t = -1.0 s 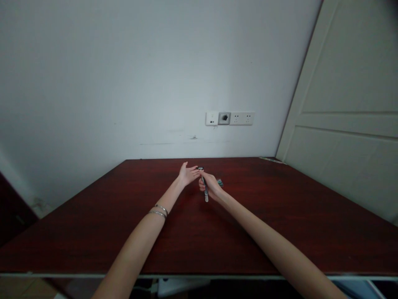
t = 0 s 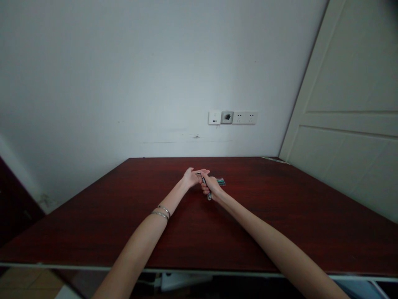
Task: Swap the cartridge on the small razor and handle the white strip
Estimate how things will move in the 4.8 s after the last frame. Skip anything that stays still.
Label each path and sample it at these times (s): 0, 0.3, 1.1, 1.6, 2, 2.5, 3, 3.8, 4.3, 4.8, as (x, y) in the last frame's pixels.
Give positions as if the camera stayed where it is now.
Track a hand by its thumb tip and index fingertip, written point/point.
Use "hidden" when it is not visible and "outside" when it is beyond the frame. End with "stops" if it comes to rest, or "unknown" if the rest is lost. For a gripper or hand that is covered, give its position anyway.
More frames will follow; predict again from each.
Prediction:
grey and black razor handle: (205, 184) (206, 183) (207, 181) (208, 172) (207, 173) (201, 170) (200, 170) (198, 171) stops
small dark razor cartridge: (198, 174) (197, 176) (194, 186) stops
white strip-shaped brush: (209, 197) (209, 197) (209, 197) (209, 197) (209, 197) (209, 197) (208, 188) (218, 160) (218, 164) (219, 164)
left hand: (195, 168)/(205, 170) (195, 168)/(203, 170) (185, 168)/(193, 169) (197, 169)/(198, 167) (210, 179)/(210, 172) (205, 173)/(205, 171) (204, 172)/(204, 170) (201, 173)/(201, 171) stops
right hand: (201, 171)/(202, 181) (201, 170)/(203, 180) (204, 169)/(202, 176) (209, 164)/(208, 164) (205, 169)/(207, 167) (214, 165)/(213, 167) (205, 186)/(209, 181) (220, 164)/(216, 158) stops

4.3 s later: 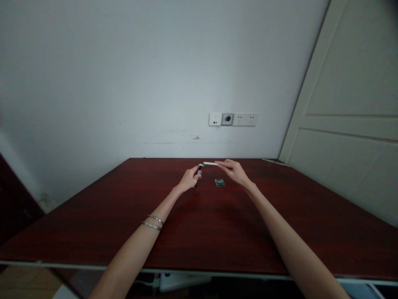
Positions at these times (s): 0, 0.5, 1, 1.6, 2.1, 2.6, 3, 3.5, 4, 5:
white strip-shaped brush: (218, 164) (219, 164) (214, 166) (221, 166) (224, 166) (225, 164) (227, 165) (222, 166) (224, 166) (216, 166)
left hand: (199, 176)/(202, 174) (199, 175)/(202, 175) (200, 177)/(203, 176) (199, 175)/(202, 174) (200, 175)/(203, 174) (201, 174)/(203, 173) (201, 173)/(201, 172) (207, 177)/(207, 177) stops

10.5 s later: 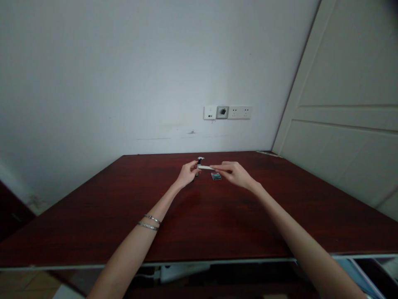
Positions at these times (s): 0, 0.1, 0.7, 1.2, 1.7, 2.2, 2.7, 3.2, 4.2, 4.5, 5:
white strip-shaped brush: (215, 169) (217, 164) (216, 159) (217, 159) (220, 160) (211, 173) (211, 177) (208, 170) (210, 180) (210, 181) (213, 177)
right hand: (218, 169)/(212, 164) (220, 167)/(214, 161) (219, 162)/(213, 155) (219, 162)/(213, 155) (222, 163)/(217, 156) (206, 168)/(207, 174) (209, 168)/(208, 176) (207, 166)/(205, 174) (207, 173)/(203, 177) (207, 172)/(202, 176) (209, 171)/(204, 174)

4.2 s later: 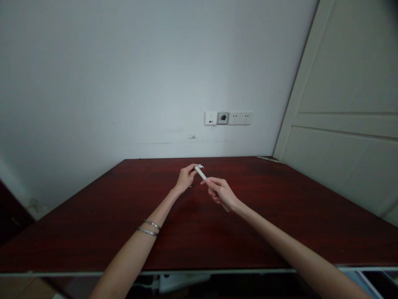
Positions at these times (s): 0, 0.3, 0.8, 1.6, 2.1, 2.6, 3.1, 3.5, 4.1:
white strip-shaped brush: (210, 186) (210, 187) (213, 183) (215, 163) (219, 163) (221, 162) (214, 169) (217, 165) (214, 169)
left hand: (198, 170)/(200, 168) (197, 170)/(200, 167) (197, 170)/(200, 167) (206, 172)/(205, 173) (205, 174)/(205, 174) stops
right hand: (207, 179)/(203, 182) (207, 178)/(202, 182) (210, 177)/(204, 179) (213, 162)/(212, 164) (216, 161)/(217, 163) (219, 160)/(218, 161) (215, 169)/(208, 163) (216, 168)/(210, 161) (214, 171)/(208, 163)

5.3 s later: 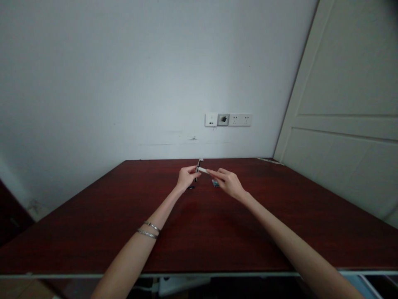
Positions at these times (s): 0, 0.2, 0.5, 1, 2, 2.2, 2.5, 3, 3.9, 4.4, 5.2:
white strip-shaped brush: (213, 175) (218, 167) (218, 168) (212, 176) (213, 175) (211, 180) (219, 173) (218, 165) (218, 166) (215, 161) (216, 162)
left hand: (201, 174)/(201, 168) (201, 174)/(201, 168) (201, 175)/(201, 170) (201, 175)/(202, 170) (202, 174)/(202, 170) (202, 174)/(203, 172) (203, 175)/(204, 170) (202, 176)/(204, 173) (202, 176)/(203, 173) (205, 174)/(203, 175) (205, 176)/(204, 177)
right hand: (215, 176)/(208, 169) (219, 171)/(214, 162) (219, 172)/(213, 164) (214, 178)/(207, 170) (215, 177)/(211, 165) (213, 182)/(206, 171) (219, 176)/(215, 165) (221, 169)/(212, 163) (217, 166)/(211, 164) (210, 161)/(208, 158) (211, 161)/(209, 158)

